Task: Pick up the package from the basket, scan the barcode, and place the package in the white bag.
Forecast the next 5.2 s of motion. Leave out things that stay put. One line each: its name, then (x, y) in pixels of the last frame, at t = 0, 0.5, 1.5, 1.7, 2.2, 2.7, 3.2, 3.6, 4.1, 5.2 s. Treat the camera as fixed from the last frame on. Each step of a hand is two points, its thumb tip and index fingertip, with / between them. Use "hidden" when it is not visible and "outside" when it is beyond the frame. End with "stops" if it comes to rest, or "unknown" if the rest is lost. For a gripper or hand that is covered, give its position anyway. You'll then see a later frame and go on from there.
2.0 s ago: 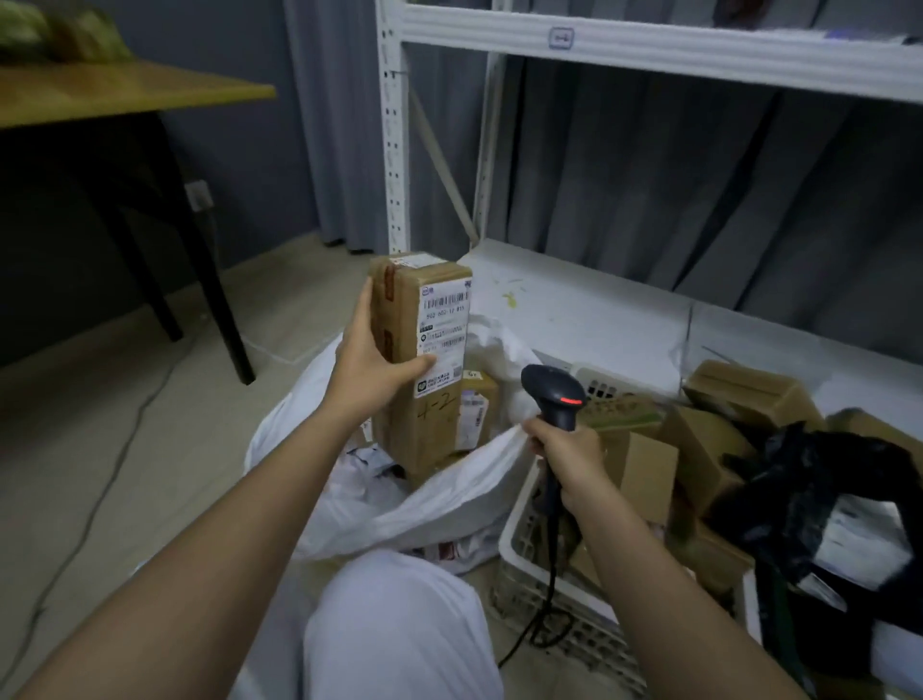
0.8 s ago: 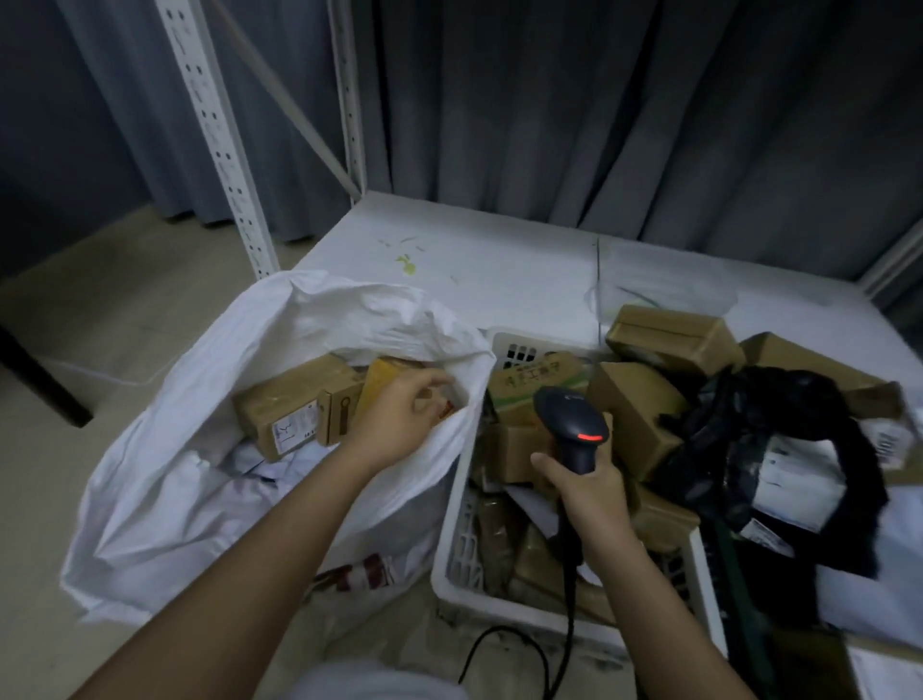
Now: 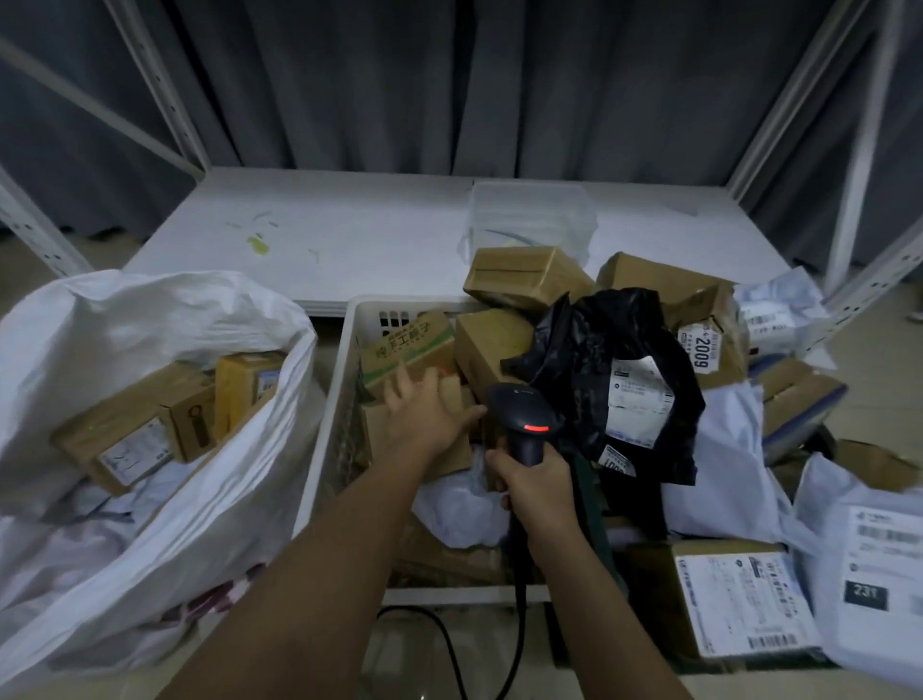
black barcode scanner: (524, 426) (533, 442) (404, 440) (371, 450) (321, 604) (270, 574) (266, 385) (303, 380) (499, 475) (509, 506)
small box with yellow tape: (421, 426) (414, 407) (236, 416) (184, 394) (165, 390) (122, 404) (39, 433) (185, 412) (158, 465) (158, 465)
white plastic mailer: (461, 508) (461, 508) (461, 508) (461, 508) (461, 508) (461, 508) (461, 508) (461, 508) (448, 499) (416, 542)
left hand: (481, 405)/(435, 367) (395, 380)/(352, 371) (107, 437)/(114, 393) (48, 413)/(34, 369) (71, 395)/outside (12, 417)/outside (42, 463)/outside (188, 443)/(166, 399) (422, 503)/(424, 476) (345, 537)/(346, 544)
right hand: (492, 459)/(500, 463) (487, 430)/(497, 434) (298, 499)/(375, 401) (284, 514)/(337, 441) outside (204, 680)/(285, 661) (204, 423)/(263, 410) (272, 432)/(279, 422) (468, 524)/(484, 525) (463, 539)/(482, 534)

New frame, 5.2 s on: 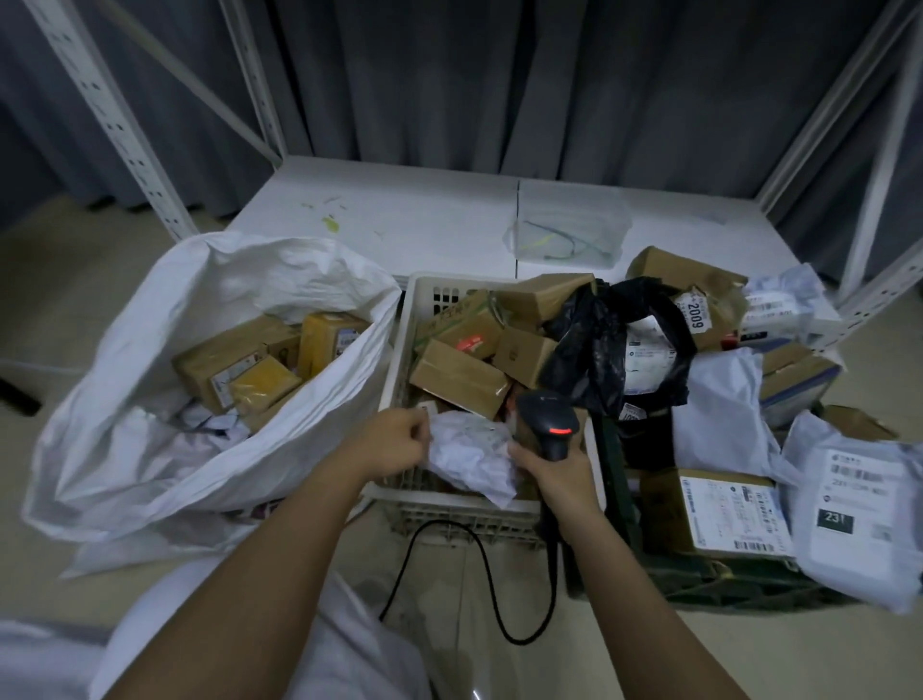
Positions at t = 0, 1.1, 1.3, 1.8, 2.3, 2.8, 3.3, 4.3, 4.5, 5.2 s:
black barcode scanner: (548, 426) (559, 448) (561, 426) (521, 376) (551, 349) (488, 405) (490, 399) (466, 389) (532, 406) (593, 434)
white plastic mailer: (470, 453) (483, 509) (489, 504) (494, 498) (398, 381) (401, 370) (407, 364) (272, 352) (275, 362) (275, 362)
cardboard box with red tape: (517, 408) (517, 408) (517, 408) (517, 408) (517, 408) (517, 408) (517, 408) (517, 408) (517, 408) (544, 432)
left hand: (419, 439)/(419, 446) (480, 488)/(460, 482) (475, 437)/(471, 392) (466, 426)/(450, 432) (364, 356)/(356, 368) (377, 362)/(370, 372) (377, 359)/(370, 369) (286, 370)/(293, 349) (387, 369)/(393, 353) (540, 471)/(517, 396)
right hand: (511, 448)/(525, 446) (523, 493)/(538, 461) (526, 477)/(535, 448) (524, 431)/(516, 400) (520, 371)/(535, 369) (462, 441)/(493, 451) (463, 439)/(488, 447) (436, 420)/(448, 423) (499, 431)/(511, 428) (564, 454)/(574, 457)

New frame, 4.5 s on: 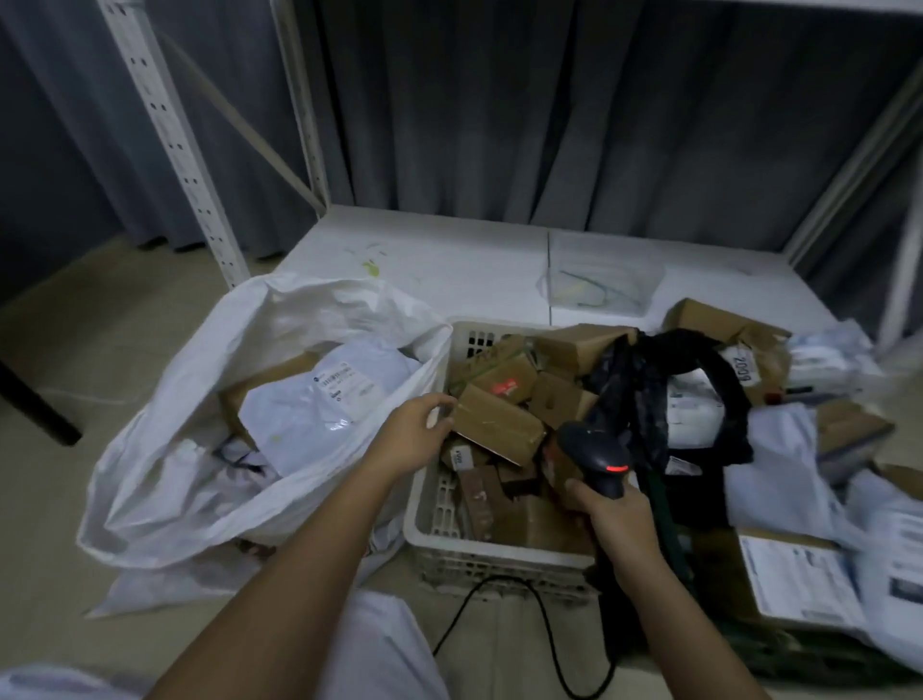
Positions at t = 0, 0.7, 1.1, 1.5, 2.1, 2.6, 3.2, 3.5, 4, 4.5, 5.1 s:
black barcode scanner: (596, 459) (654, 491) (664, 496) (667, 486) (630, 481) (633, 479) (640, 463) (625, 451) (623, 458) (598, 469) (575, 470)
cardboard box with red tape: (560, 465) (615, 470) (612, 473) (614, 479) (583, 478) (547, 486) (535, 481) (528, 486) (519, 467) (483, 461) (480, 431)
left hand: (451, 416)/(454, 399) (594, 526)/(568, 446) (567, 481)/(578, 449) (591, 507)/(568, 449) (557, 441)/(539, 453) (474, 450)/(489, 450) (482, 422)/(452, 404) (460, 428)/(429, 411) (482, 438)/(440, 418) (486, 452)/(409, 437) (490, 478)/(453, 418)
right hand: (563, 483)/(574, 480) (623, 510)/(635, 513) (633, 514)/(643, 522) (631, 506)/(636, 501) (592, 501)/(604, 497) (594, 487)/(607, 479) (602, 471)/(617, 470) (592, 477)/(607, 456) (587, 476)/(601, 463) (557, 486)/(577, 476) (547, 513)/(556, 482)

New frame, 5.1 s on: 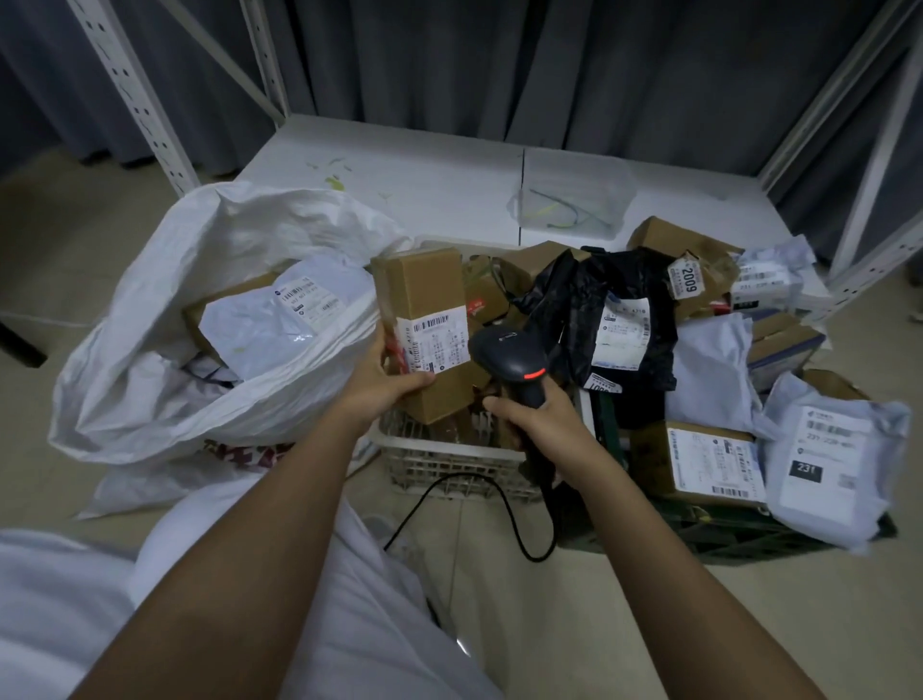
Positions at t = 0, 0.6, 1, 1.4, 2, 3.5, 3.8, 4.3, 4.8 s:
black barcode scanner: (513, 364) (516, 387) (489, 340) (419, 294) (567, 342) (565, 339) (574, 289) (539, 216) (504, 192)
cardboard box with red tape: (430, 335) (433, 338) (378, 278) (262, 210) (284, 277) stops
cardboard box with printed logo: (522, 334) (522, 334) (522, 334) (522, 334) (522, 334) (464, 336) (443, 299) (390, 250) (327, 247)
left hand: (438, 376)/(405, 323) (443, 379)/(411, 327) (401, 319)/(359, 278) (267, 281)/(214, 210) (440, 333)/(438, 302) (438, 290)/(395, 255) (406, 346)/(358, 237) (358, 271)/(233, 158) (286, 276)/(143, 126)
right hand: (485, 401)/(497, 376) (484, 420)/(510, 431) (452, 372)/(471, 382) (390, 313)/(407, 332) (537, 361)/(548, 368) (536, 344)/(538, 353) (536, 283)/(546, 285) (477, 231)/(496, 236) (458, 197)/(464, 211)

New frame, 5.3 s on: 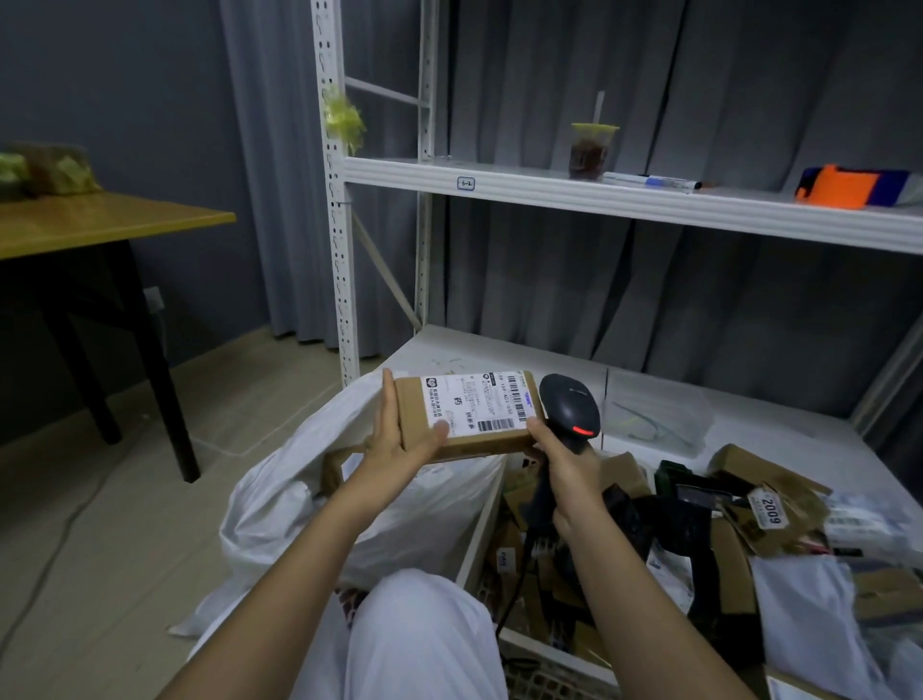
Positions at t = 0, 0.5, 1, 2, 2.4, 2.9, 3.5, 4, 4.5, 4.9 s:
black barcode scanner: (568, 416) (568, 401) (528, 449) (513, 450) (510, 438) (525, 443) (601, 512) (739, 537) (715, 543) (740, 506)
cardboard box with printed logo: (464, 413) (460, 413) (420, 387) (377, 423) (421, 415) (427, 461) (459, 444) stops
black plastic mailer: (656, 556) (656, 556) (656, 556) (656, 556) (656, 556) (656, 556) (656, 556) (647, 558) (633, 552) (598, 495)
left hand: (451, 418)/(386, 362) (422, 415)/(401, 386) (395, 403)/(362, 369) (366, 436)/(329, 402) (422, 438)/(395, 403) (416, 485)/(405, 446) (511, 481)/(512, 458) (613, 538)/(600, 518) (604, 516)/(591, 514) (534, 448)/(528, 453)
right hand: (527, 422)/(538, 420) (529, 412)/(542, 404) (499, 494)/(508, 473) (485, 474)/(497, 480) (476, 446)/(496, 450) (497, 467)/(505, 457) (577, 534)/(589, 530) (701, 554)/(713, 550) (686, 554)/(698, 554) (698, 510)/(708, 515)

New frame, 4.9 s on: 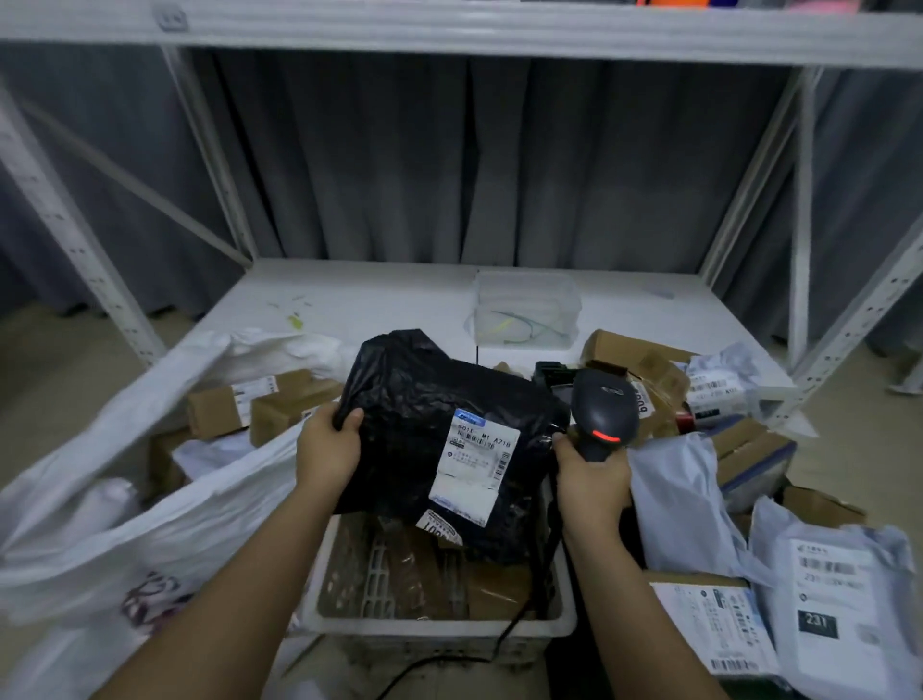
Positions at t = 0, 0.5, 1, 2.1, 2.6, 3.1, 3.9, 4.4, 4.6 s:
black barcode scanner: (601, 416) (440, 244) (251, 113) outside outside (226, 333) (417, 425) (523, 490) (534, 501)
black plastic mailer: (450, 440) (280, 425) (105, 396) outside outside outside (180, 452) stops
left hand: (356, 407)/(355, 411) (159, 385)/(108, 278) outside outside outside outside (243, 436)/(264, 417) (461, 505)/(439, 485) (506, 513)/(442, 482)
right hand: (557, 432)/(570, 434) (371, 305)/(389, 295) (176, 203)/(229, 165) outside/(27, 389) outside/(4, 400) (193, 378)/(223, 373) (389, 457)/(401, 454) (496, 519)/(506, 519) (505, 527)/(514, 531)

